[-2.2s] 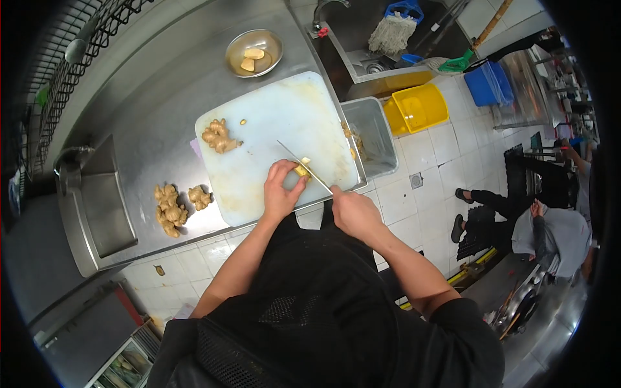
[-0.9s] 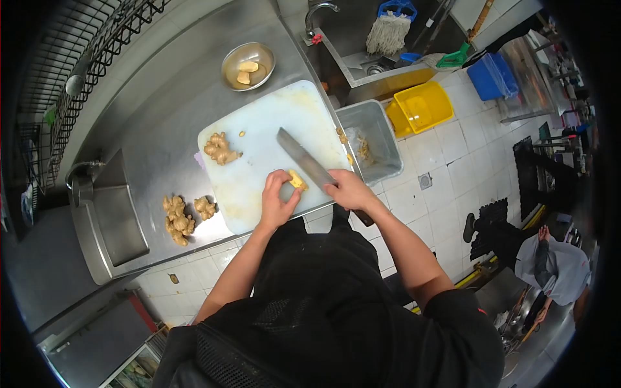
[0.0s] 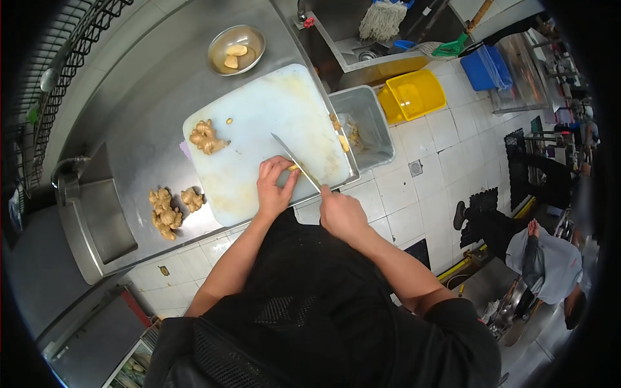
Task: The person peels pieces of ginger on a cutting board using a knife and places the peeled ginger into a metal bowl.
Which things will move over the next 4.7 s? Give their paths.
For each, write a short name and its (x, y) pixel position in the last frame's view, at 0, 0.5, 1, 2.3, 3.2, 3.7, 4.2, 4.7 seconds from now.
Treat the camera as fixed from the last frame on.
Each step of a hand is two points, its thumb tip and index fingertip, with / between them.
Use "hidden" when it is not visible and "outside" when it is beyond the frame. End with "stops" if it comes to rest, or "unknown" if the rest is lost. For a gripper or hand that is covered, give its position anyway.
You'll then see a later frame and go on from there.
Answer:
kitchen knife: (299, 164) (301, 162) (289, 166) (348, 127) (326, 143) (292, 166) (277, 166) (268, 162)
peeled yellow ginger piece: (293, 167) (297, 170) (289, 174) (260, 102) (244, 57) stops
knobbly ginger root: (207, 138) (207, 138) (207, 138) (207, 138) (215, 137) (254, 150) (258, 149) (257, 162)
left hand: (294, 170)/(290, 162) (296, 170)/(294, 162) (292, 179)/(284, 169) (258, 112)/(249, 81) (216, 133)/(204, 109) (254, 162)/(246, 148) (251, 162)/(245, 149) (245, 163)/(247, 151)
right hand: (327, 203)/(328, 193) (324, 197)/(325, 192) (321, 196)/(322, 188) (352, 160)/(359, 166) (339, 175)/(344, 175) (319, 191)/(325, 187) (310, 193)/(309, 185) (301, 189)/(307, 182)

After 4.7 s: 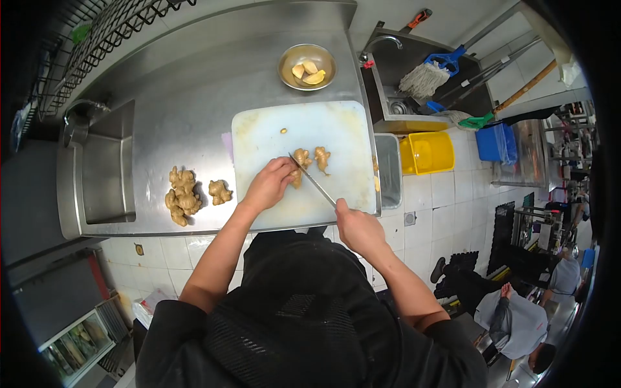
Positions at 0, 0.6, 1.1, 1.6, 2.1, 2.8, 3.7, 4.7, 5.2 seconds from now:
kitchen knife: (315, 182) (316, 161) (316, 184) (316, 163) (315, 176) (303, 168) (311, 182) (325, 166) (311, 180)
elongated ginger piece: (322, 159) (333, 155) (343, 154) stops
stubby unpeeled ginger knob: (303, 157) (318, 150) (327, 150) stops
left hand: (290, 176)/(295, 165) (294, 179)/(297, 170) (296, 182)/(301, 172) (291, 181)/(301, 177) (302, 179)/(304, 174) (298, 177)/(300, 174) (298, 181)/(300, 171) (307, 194)/(307, 178) (311, 192)/(305, 179)
right hand: (339, 214)/(345, 210) (331, 189)/(336, 186) (336, 219)/(338, 212) (332, 194)/(334, 188) (332, 214)/(334, 207) (319, 205)/(321, 196) (334, 221)/(335, 213) (343, 202)/(345, 195) (334, 216)/(334, 197)

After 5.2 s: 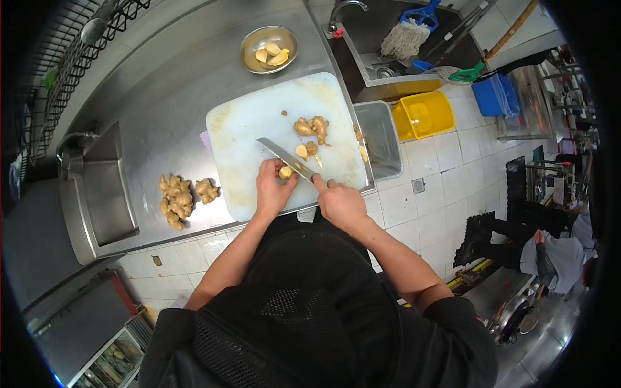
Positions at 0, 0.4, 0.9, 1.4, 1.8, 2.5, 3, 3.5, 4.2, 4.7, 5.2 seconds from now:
kitchen knife: (290, 161) (294, 175) (295, 151) (292, 165) (294, 178) (302, 168) (293, 164) (298, 164) (288, 164) (280, 177) (283, 166)
left hand: (294, 173)/(285, 162) (291, 176)/(282, 164) (286, 177)/(283, 161) (286, 174)/(280, 164) (283, 177)/(280, 167) (284, 175)/(280, 163) (281, 176)/(284, 163) (280, 176)/(284, 163) (285, 176)/(280, 166) stops
right hand: (322, 195)/(318, 174) (324, 210)/(322, 190) (320, 181)/(318, 170) (327, 200)/(321, 179) (334, 211)/(325, 188) (328, 190)/(328, 190) (323, 187)/(321, 184) (320, 186)/(319, 188) (315, 197)/(316, 185) (314, 207)/(312, 188) (309, 199)/(310, 191)

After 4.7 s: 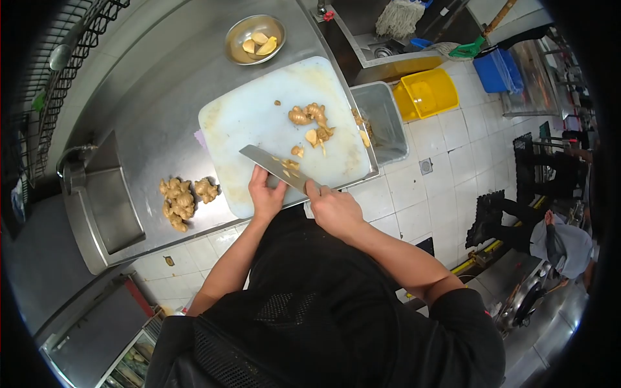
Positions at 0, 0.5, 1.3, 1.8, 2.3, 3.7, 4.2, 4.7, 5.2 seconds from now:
kitchen knife: (278, 170) (280, 158) (279, 154) (295, 155) (280, 166) (284, 170) (281, 152) (294, 185) (280, 152)
right hand: (316, 198)/(312, 179) (310, 190)/(310, 182) (311, 185)/(314, 179) (320, 185)/(323, 183) (316, 197)/(316, 185) (320, 191)/(322, 192) (308, 178)/(315, 181) (329, 219)/(330, 212) (301, 175)/(306, 179)

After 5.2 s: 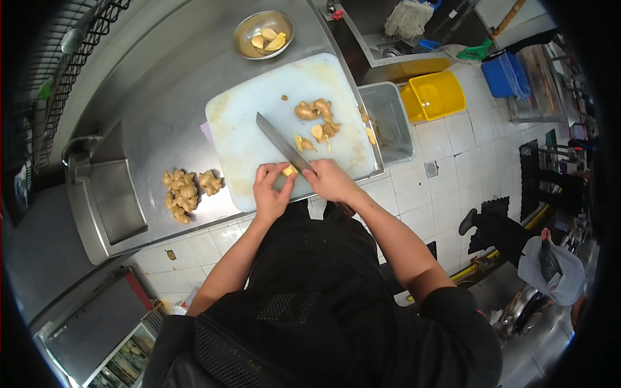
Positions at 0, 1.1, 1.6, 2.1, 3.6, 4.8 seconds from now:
kitchen knife: (285, 146) (280, 153) (296, 163) (307, 158) (329, 148) (313, 124)
knobbly ginger root: (289, 171) (284, 177) (253, 43) (258, 40) stops
elongated ginger piece: (323, 110) (323, 110) (323, 110) (310, 95) (313, 141) (317, 142)
left hand: (291, 174)/(284, 165) (289, 183)/(282, 173) (259, 48)/(250, 40) (293, 98)/(311, 87) (309, 137)/(310, 130) (308, 142)/(312, 136)
right hand: (306, 170)/(310, 174) (308, 179)/(312, 184) (316, 188)/(323, 193) (325, 185)/(329, 189) (352, 190)/(358, 182) (336, 158)/(339, 151)

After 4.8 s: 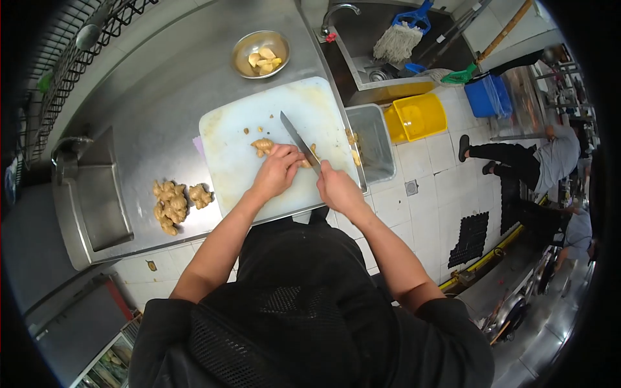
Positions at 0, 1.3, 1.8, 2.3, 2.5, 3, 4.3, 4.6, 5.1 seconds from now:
kitchen knife: (303, 145) (314, 171) (328, 145) (335, 152) (327, 158) (288, 164) (294, 152) (329, 150) (314, 171)
left hand: (298, 162)/(302, 156) (304, 160)/(299, 163) (302, 162)/(298, 156) (312, 165)/(311, 161) (309, 172)/(307, 163) (302, 175)/(299, 164) (299, 172)/(294, 164) (294, 168)/(297, 158) (305, 171)/(303, 162)
right hand: (323, 177)/(326, 171) (330, 213)/(335, 205) (340, 175)/(344, 170) (351, 184)/(356, 181) (342, 196)/(345, 189) (321, 200)/(319, 175) (320, 179)/(321, 180) (343, 177)/(345, 180) (339, 206)/(340, 193)

